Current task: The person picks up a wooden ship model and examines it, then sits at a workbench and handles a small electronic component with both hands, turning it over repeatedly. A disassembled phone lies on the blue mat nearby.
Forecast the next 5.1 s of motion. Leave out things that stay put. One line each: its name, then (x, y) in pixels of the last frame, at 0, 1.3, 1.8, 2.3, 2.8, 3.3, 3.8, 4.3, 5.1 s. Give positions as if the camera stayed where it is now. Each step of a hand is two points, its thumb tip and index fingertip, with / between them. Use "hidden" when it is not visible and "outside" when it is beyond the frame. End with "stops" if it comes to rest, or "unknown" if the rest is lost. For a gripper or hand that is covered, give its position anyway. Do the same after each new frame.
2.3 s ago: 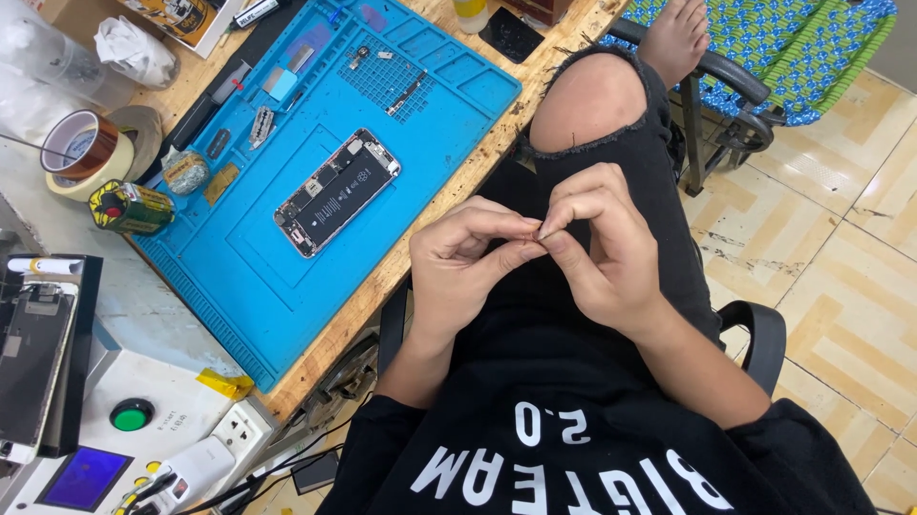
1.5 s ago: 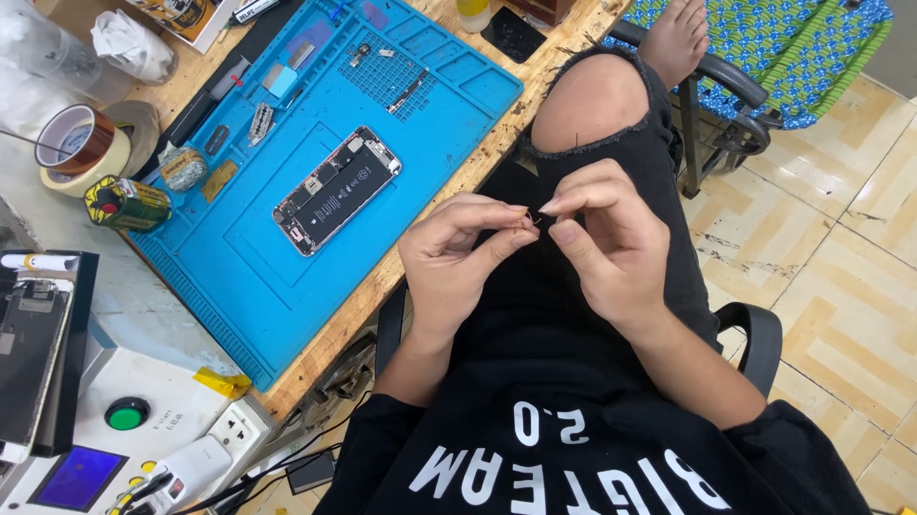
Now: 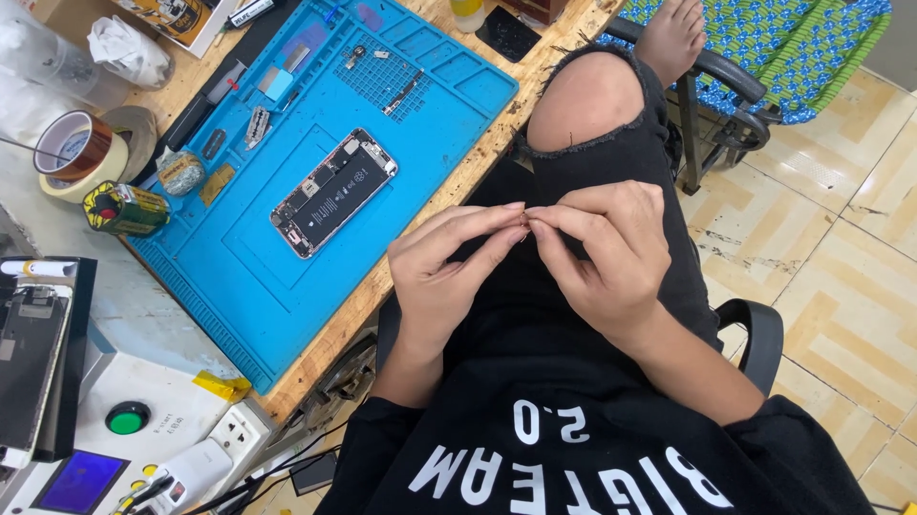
left hand: (528, 230)/(521, 209) (532, 212)/(537, 205) (530, 219)/(532, 209) (499, 214)/(501, 209) (515, 219)/(521, 211) (531, 236)/(522, 203) (524, 222)/(523, 205) (528, 225)/(522, 212) (524, 240)/(524, 237)
right hand: (540, 208)/(535, 210) (554, 201)/(542, 205) (551, 205)/(542, 207) (544, 217)/(542, 197) (536, 218)/(537, 210) (541, 220)/(542, 215) (539, 220)/(542, 210) (544, 221)/(544, 207) (534, 239)/(539, 219)

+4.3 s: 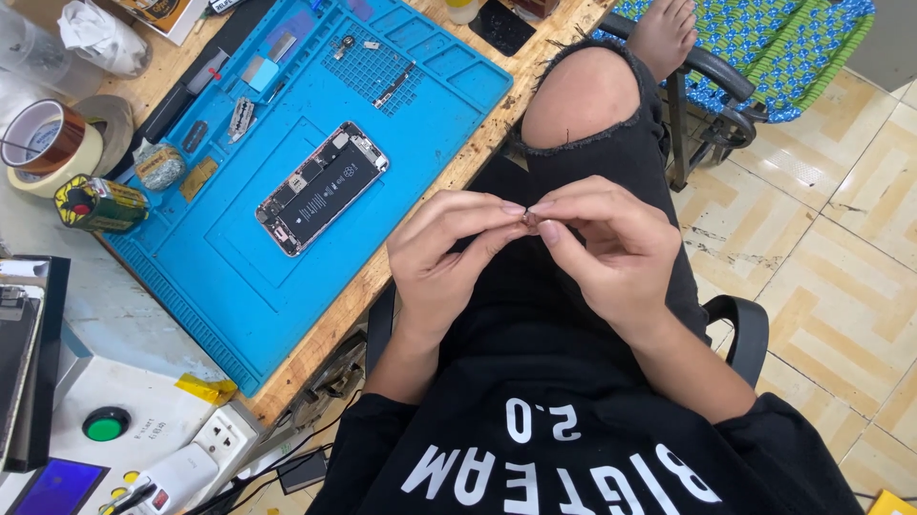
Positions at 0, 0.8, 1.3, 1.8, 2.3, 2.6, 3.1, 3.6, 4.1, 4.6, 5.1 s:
small copper and black electronic component: (530, 217) (525, 233) (532, 230) (535, 228) (538, 235) (541, 233) (545, 229) (550, 268) (553, 284) stops
left hand: (524, 223)/(519, 211) (521, 240)/(521, 237) (529, 239)/(528, 240) (531, 238)/(530, 239) (542, 241)/(532, 240) (546, 240)/(532, 234) (549, 242)/(524, 212) (566, 281)/(527, 243) (573, 298)/(545, 271) (569, 302)/(544, 278) (556, 296)/(540, 278)
right hand: (540, 220)/(540, 206) (530, 239)/(536, 218) (540, 229)/(544, 214) (540, 232)/(544, 216) (544, 235)/(549, 220) (546, 230)/(551, 221) (554, 230)/(560, 212) (547, 251)/(572, 249) (558, 264)/(579, 284) (552, 272)/(583, 295) (554, 289)/(553, 295)

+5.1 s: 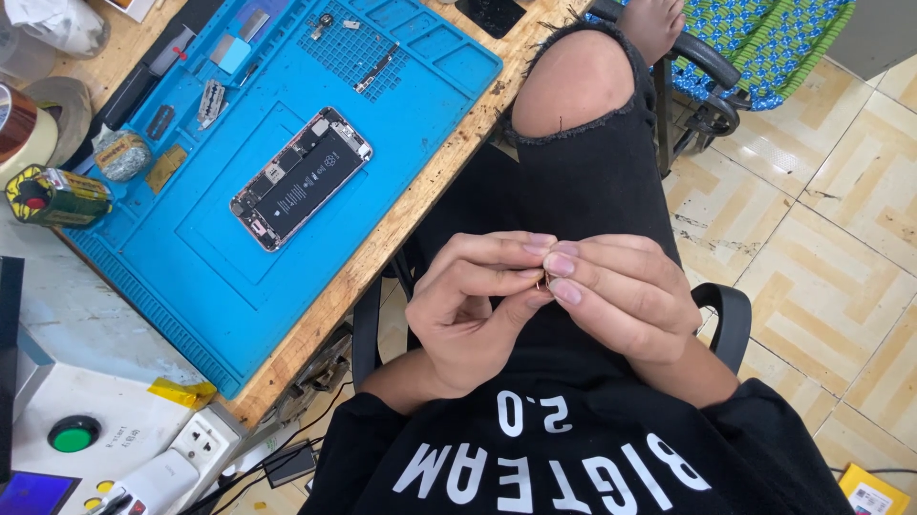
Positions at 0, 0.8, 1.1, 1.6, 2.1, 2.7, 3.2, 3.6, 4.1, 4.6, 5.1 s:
small copper and black electronic component: (545, 280) (549, 255) (550, 259) (549, 270) (536, 259) (526, 265) (531, 241) (521, 238) (537, 239) (534, 254) (528, 252)
left hand: (556, 292)/(539, 274) (565, 299)/(516, 221) (552, 279)/(533, 233) (544, 279)/(545, 256) (536, 267)/(526, 245) (520, 272)/(508, 262) (527, 250)/(500, 227) (522, 252)/(494, 226) (538, 257)/(528, 234) (542, 271)/(526, 243) (545, 265)/(525, 237)
right hand: (552, 284)/(551, 291) (546, 254)/(555, 222) (552, 260)/(552, 210) (547, 269)/(550, 220) (542, 271)/(560, 238) (520, 273)/(547, 249) (535, 241)/(542, 225) (526, 239)/(535, 226) (537, 229)/(551, 230) (542, 256)/(598, 269) (531, 257)/(570, 275)

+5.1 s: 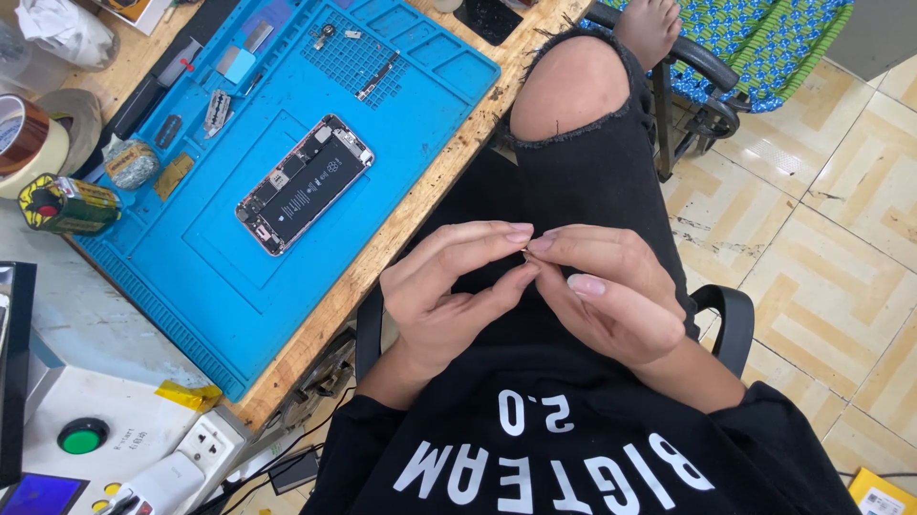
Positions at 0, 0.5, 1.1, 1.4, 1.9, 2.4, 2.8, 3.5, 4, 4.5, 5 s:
small copper and black electronic component: (527, 253) (533, 253) (531, 252) (542, 225) (530, 223) (527, 224) (525, 227) (525, 236) (531, 247) (544, 232) (534, 238)
left hand: (544, 265)/(524, 238) (537, 255)/(534, 237) (545, 257)/(533, 231) (539, 239)/(527, 208) (516, 230)/(521, 222) (523, 230)/(515, 213) (520, 228)/(516, 224) (514, 229)/(520, 233) (525, 238)/(529, 243) (525, 245)/(513, 218) (535, 252)/(525, 243)
right hand: (531, 259)/(568, 275) (533, 260)/(560, 284) (539, 247)/(573, 268) (550, 224)/(586, 190) (532, 233)/(544, 206) (533, 226)/(534, 203) (530, 230)/(532, 212) (528, 237)/(532, 224) (531, 245)/(539, 232) (543, 233)/(553, 215) (537, 239)/(545, 220)

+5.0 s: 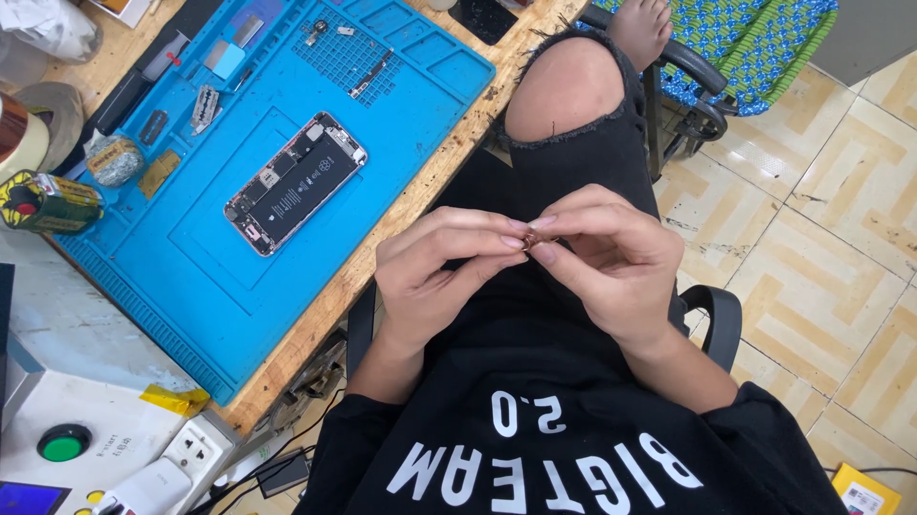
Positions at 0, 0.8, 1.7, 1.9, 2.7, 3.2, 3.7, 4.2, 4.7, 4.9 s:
small copper and black electronic component: (529, 240) (520, 244) (521, 242) (523, 245) (518, 243) (526, 249) (530, 247) (535, 254) stops
left hand: (530, 254)/(520, 245) (528, 253)/(520, 253) (516, 236)/(511, 234) (515, 238)/(511, 237) (527, 257)/(510, 238) (519, 272)/(508, 247) (513, 273)/(520, 254) (538, 271)/(537, 243) (541, 262)/(533, 249) (542, 264)/(534, 253)
right hand: (531, 241)/(539, 223) (524, 248)/(522, 228) (527, 246)/(525, 229) (527, 247)/(525, 229) (528, 240)/(528, 232) (536, 237)/(538, 226) (535, 246)/(536, 229) (538, 241)/(540, 240) (535, 246)/(533, 248) (536, 248)/(530, 248)

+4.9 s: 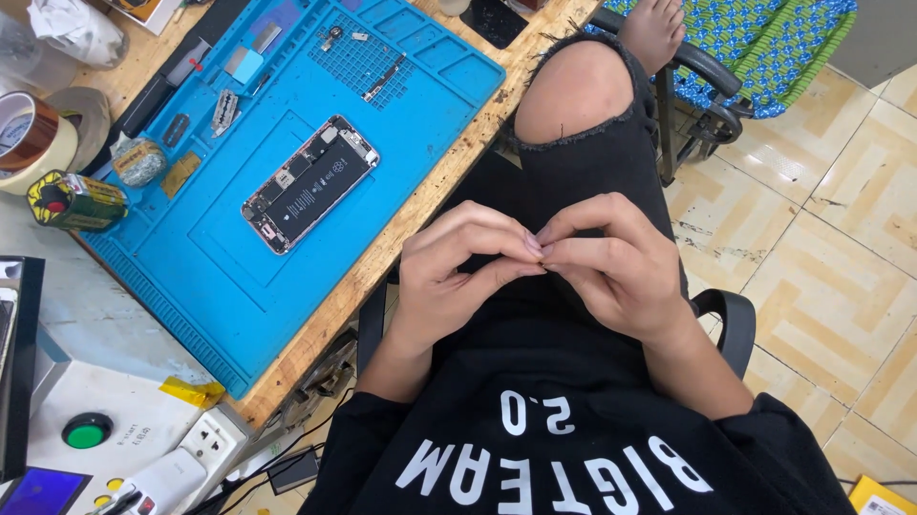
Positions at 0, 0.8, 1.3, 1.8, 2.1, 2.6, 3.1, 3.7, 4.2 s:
small copper and black electronic component: (542, 259) (554, 263) (545, 235) (537, 215) (541, 221) (549, 228) (545, 238) (527, 249) (422, 175)
left hand: (548, 263)/(540, 253) (539, 276)/(539, 223) (544, 249)/(532, 218) (543, 222)/(535, 198) (552, 229)/(543, 203) (545, 233)/(544, 215) (544, 247)/(539, 229) (504, 266)/(509, 246) (423, 190)/(427, 166)
right hand: (543, 248)/(537, 247) (556, 252)/(552, 254) (568, 234)/(557, 224) (552, 220)/(556, 205) (556, 217)/(557, 206) (572, 214)/(572, 206) (551, 231)/(554, 224) (541, 239)/(546, 234) outside

